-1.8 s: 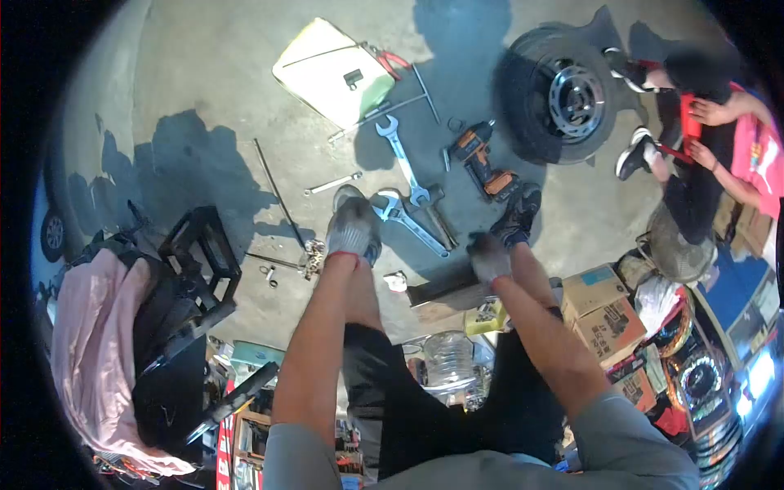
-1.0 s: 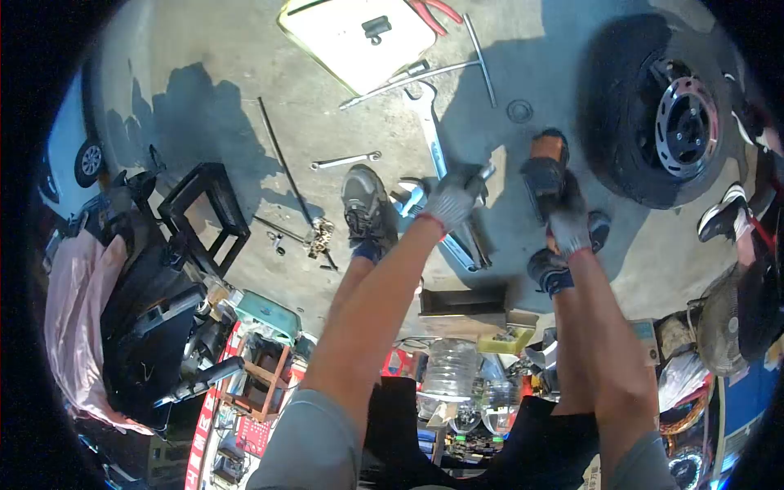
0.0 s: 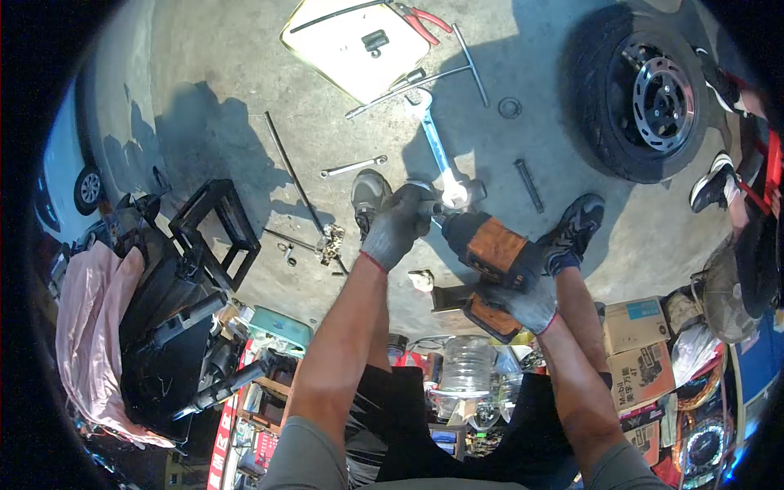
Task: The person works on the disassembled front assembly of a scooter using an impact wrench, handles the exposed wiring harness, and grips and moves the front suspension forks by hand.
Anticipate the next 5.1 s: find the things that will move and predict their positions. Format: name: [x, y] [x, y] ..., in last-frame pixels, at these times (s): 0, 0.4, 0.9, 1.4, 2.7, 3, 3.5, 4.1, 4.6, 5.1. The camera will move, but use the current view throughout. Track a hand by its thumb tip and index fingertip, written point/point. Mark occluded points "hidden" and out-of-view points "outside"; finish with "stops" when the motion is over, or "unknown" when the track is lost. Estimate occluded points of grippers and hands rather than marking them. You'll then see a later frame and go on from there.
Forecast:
orange and black cordless impact wrench: [494, 260] [494, 257] [502, 253] [553, 267] outside hidden outside outside [201, 488] outside
long silver socket: [428, 208] [428, 211] [437, 204] [484, 193] hidden hidden outside [198, 472] [171, 466] [154, 450]
left hand: [415, 186]/[432, 196] [419, 184]/[432, 195] [422, 173]/[434, 177] [355, 62]/[344, 48] unknown
right hand: [478, 297]/[487, 266] [482, 290]/[493, 255] [488, 280]/[488, 251] [525, 271]/[521, 246] unknown

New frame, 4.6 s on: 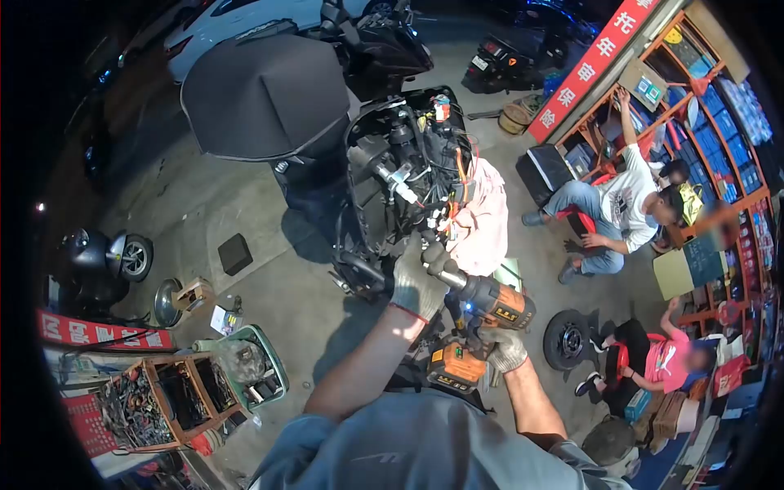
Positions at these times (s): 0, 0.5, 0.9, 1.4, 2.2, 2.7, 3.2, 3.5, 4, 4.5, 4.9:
orange and black cordless impact wrench: [488, 318] [533, 299] [533, 299] [527, 298] [522, 295] stops
long silver socket: [451, 278] [490, 262] [503, 257] [494, 255] [483, 255] stops
left hand: [415, 232]/[429, 239] [479, 207]/[486, 210] [397, 122]/[386, 122] [384, 121]/[373, 123] [384, 123]/[377, 123] [386, 121]/[379, 122] [382, 124]/[375, 125] stops
right hand: [481, 334]/[478, 309] [530, 302]/[524, 288] [533, 309]/[527, 302] [526, 302]/[522, 296] [519, 300]/[514, 295] [520, 299]/[516, 288] [518, 301]/[513, 286] [513, 301]/[508, 283] stops

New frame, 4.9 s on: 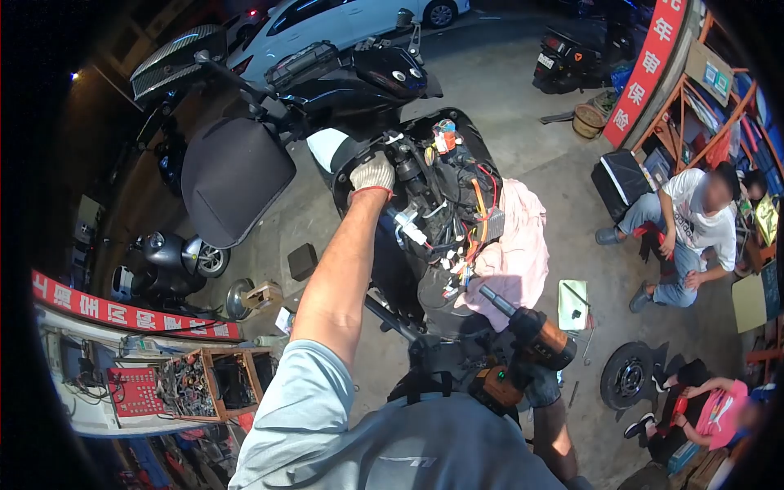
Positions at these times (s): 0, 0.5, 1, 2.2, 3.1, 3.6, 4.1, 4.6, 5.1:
orange and black cordless impact wrench: [532, 349] [533, 346] [530, 349] [528, 350] [530, 351] [535, 352] [534, 355] [600, 397] [602, 422]
long silver socket: [496, 299] [502, 296] [498, 299] [494, 301] [497, 300] [500, 300] [502, 301] [608, 337] [628, 370]
left hand: [383, 160]/[380, 162] [383, 162]/[380, 165] [389, 160]/[379, 161] [385, 161]/[381, 160] [386, 161]/[383, 163] [385, 160]/[381, 161] [383, 157]/[377, 163] [386, 153]/[376, 146] [388, 158]/[372, 154]
right hand: [517, 364]/[521, 344] [521, 361]/[523, 341] [518, 363]/[520, 344] [521, 363]/[519, 349] [530, 358]/[521, 353] [537, 458]/[544, 457] [531, 467]/[538, 467] [587, 408]/[583, 399] [595, 423]/[594, 416]

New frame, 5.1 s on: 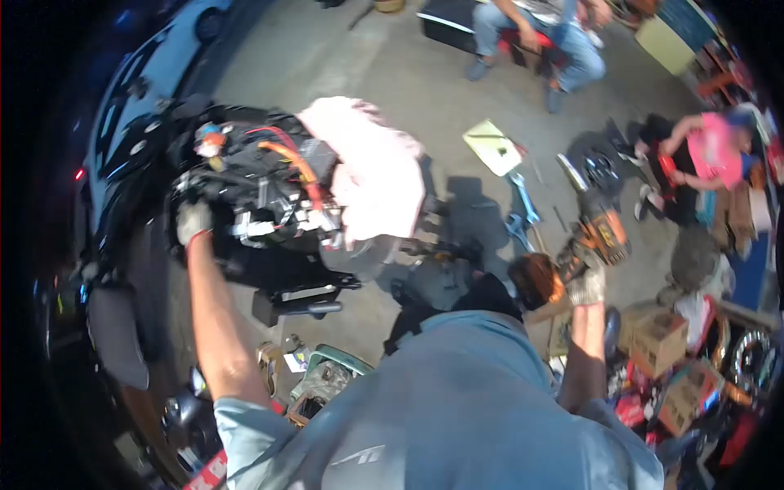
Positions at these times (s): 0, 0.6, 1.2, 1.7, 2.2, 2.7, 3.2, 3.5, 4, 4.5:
orange and black cordless impact wrench: [588, 243] [548, 250] [558, 241] [571, 201] [531, 224] [531, 221] [549, 211] [518, 178] [243, 183] [230, 161]
long silver socket: [572, 171] [523, 170] [529, 170] [555, 161] [521, 199] [520, 199] [542, 173] [460, 144] [196, 194] [185, 187]
small silver combination wrench: hidden [487, 205] [487, 205] [487, 205] [487, 205] [474, 208] [513, 179] [424, 208] [262, 303] [162, 324]
left hand: [199, 195]/[191, 203] [196, 209]/[195, 207] [196, 208]/[194, 209] [511, 204]/[513, 198] [478, 210]/[472, 216] [475, 211]/[474, 213] [514, 186]/[508, 179] [425, 217]/[434, 216] [273, 313]/[281, 303] [169, 320]/[172, 306]
right hand: [581, 249]/[575, 242] [543, 264]/[540, 249] [550, 248]/[542, 248] [561, 203]/[561, 198] [523, 226]/[523, 224] [523, 226]/[521, 222] [545, 211]/[545, 216] [511, 193]/[504, 178] [250, 197]/[247, 187] [229, 175]/[231, 171]

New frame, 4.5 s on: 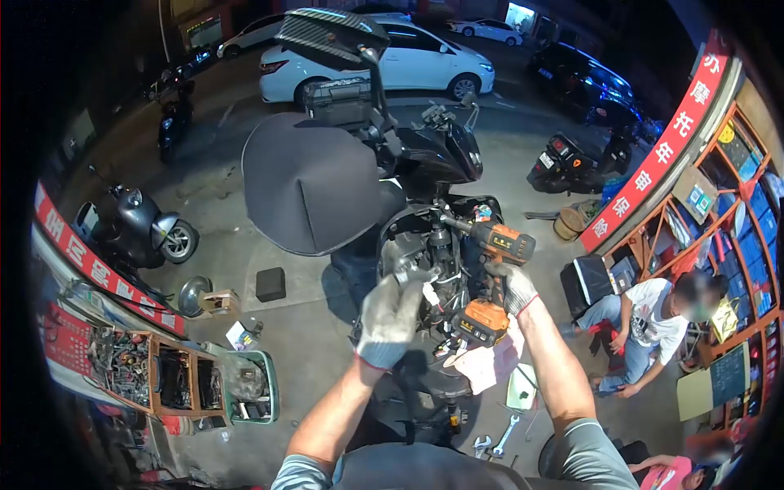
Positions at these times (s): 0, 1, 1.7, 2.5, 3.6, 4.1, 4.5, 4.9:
orange and black cordless impact wrench: [499, 262] [502, 259] [500, 251] [505, 245] stops
small silver combination wrench: [403, 274] hidden hidden [391, 338] [409, 328] [417, 241] [426, 230] [428, 228]
left hand: [416, 284]/[422, 280] [327, 137]/[331, 127] [356, 132]/[360, 123] [413, 344]/[422, 340] [411, 345]/[422, 355] [422, 250]/[415, 244] [421, 240]/[416, 241] [420, 242]/[417, 244]
right hand: [491, 267]/[488, 263] [489, 269]/[491, 260] [487, 260]/[489, 259] [500, 251]/[502, 253] stops

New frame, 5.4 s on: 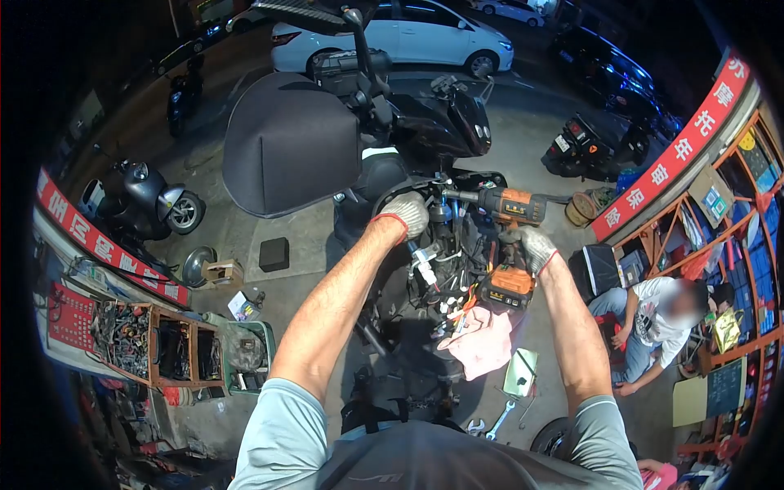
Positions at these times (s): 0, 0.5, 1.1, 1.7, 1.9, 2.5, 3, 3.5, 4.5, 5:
orange and black cordless impact wrench: [512, 224] [512, 223] [513, 222] [513, 220] [514, 220] [515, 219] [515, 220] [515, 218] [514, 220] [576, 309]
right hand: [503, 234]/[505, 238] [503, 236]/[505, 238] [504, 234]/[504, 232] [505, 233]/[505, 228] [504, 233]/[506, 228] [506, 232]/[506, 226] [507, 232]/[508, 227] [506, 232]/[509, 225] [508, 234]/[509, 227] [567, 322]/[566, 307]

